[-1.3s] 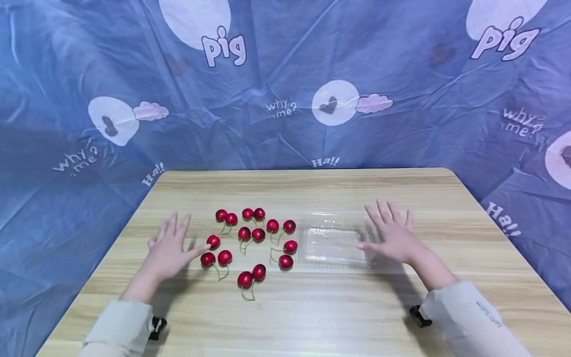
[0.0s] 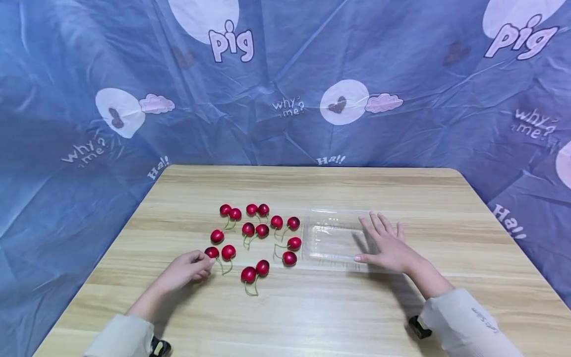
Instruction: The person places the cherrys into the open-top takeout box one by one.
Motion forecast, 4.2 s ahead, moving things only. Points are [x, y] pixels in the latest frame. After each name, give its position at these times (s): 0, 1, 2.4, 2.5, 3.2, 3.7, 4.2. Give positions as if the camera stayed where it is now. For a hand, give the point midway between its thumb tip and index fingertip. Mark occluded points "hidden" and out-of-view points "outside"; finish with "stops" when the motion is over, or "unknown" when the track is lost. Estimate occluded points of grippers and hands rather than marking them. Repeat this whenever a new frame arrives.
pair of red cherries: [220, 255] [221, 253] [216, 250] [216, 250] [228, 238] [243, 226] [263, 222]
left hand: [215, 265] [225, 267] [217, 263] [216, 261] [227, 250] [243, 237] [263, 233]

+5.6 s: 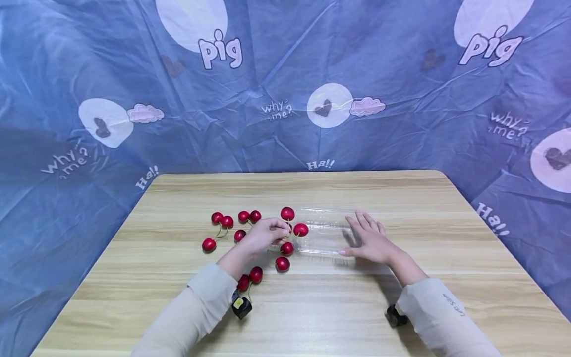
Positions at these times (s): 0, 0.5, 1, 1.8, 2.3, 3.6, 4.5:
pair of red cherries: [294, 222] [304, 222] [311, 224] [325, 227] [330, 234] [347, 241] [351, 246]
left hand: [294, 232] [303, 231] [312, 232] [326, 235] [329, 240] [344, 244] [340, 238]

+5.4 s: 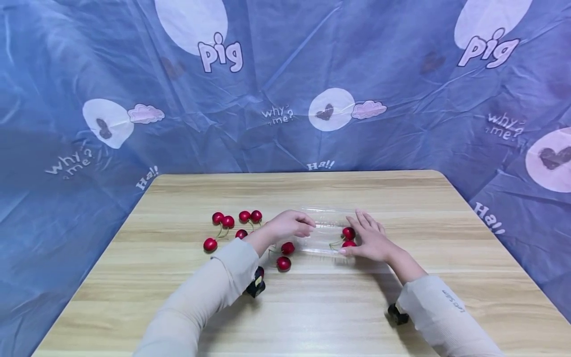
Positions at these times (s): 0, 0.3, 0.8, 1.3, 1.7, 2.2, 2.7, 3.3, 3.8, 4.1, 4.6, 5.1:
pair of red cherries: [285, 256] [285, 256] [285, 256] [285, 256] [285, 256] [285, 255] [284, 255] [279, 251] [276, 232] [278, 224] [294, 220] [313, 224]
left hand: [320, 229] [310, 231] [293, 237] [282, 241] [277, 247] [275, 257] [276, 255] [272, 248] [266, 230] [268, 223] [283, 220] [302, 222]

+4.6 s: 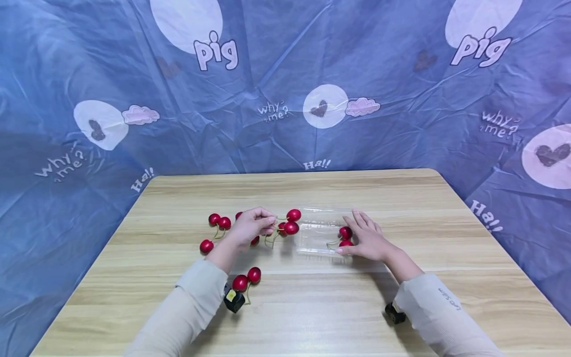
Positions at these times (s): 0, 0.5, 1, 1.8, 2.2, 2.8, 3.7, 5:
pair of red cherries: [292, 221] [310, 224] [320, 227] [327, 230] [331, 230] [334, 231] stops
left hand: [279, 220] [299, 222] [310, 224] [321, 226] [326, 228] [331, 229] [332, 229] [320, 219]

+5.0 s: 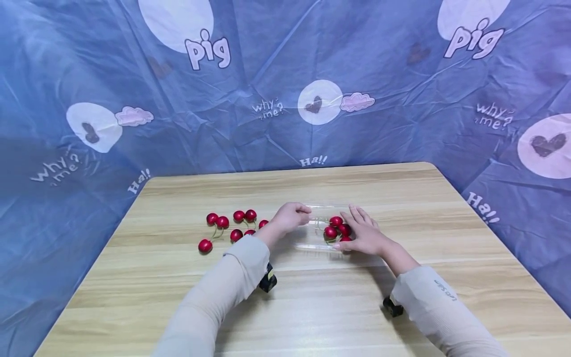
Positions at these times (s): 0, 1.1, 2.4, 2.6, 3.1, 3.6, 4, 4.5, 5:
left hand: [317, 216] [287, 222] [254, 259] [250, 266] [242, 281] [239, 296] [246, 299] [248, 289] [244, 283]

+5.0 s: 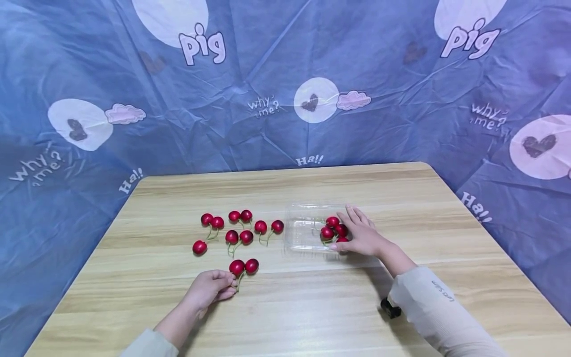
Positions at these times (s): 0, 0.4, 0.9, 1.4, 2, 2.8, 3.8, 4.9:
pair of red cherries: [244, 268] [247, 267] [257, 265] [268, 255] [283, 241] [303, 231] [319, 233] [321, 237]
left hand: [237, 282] [239, 280] [250, 275] [259, 265] [274, 249] [295, 235] [313, 234] [315, 235]

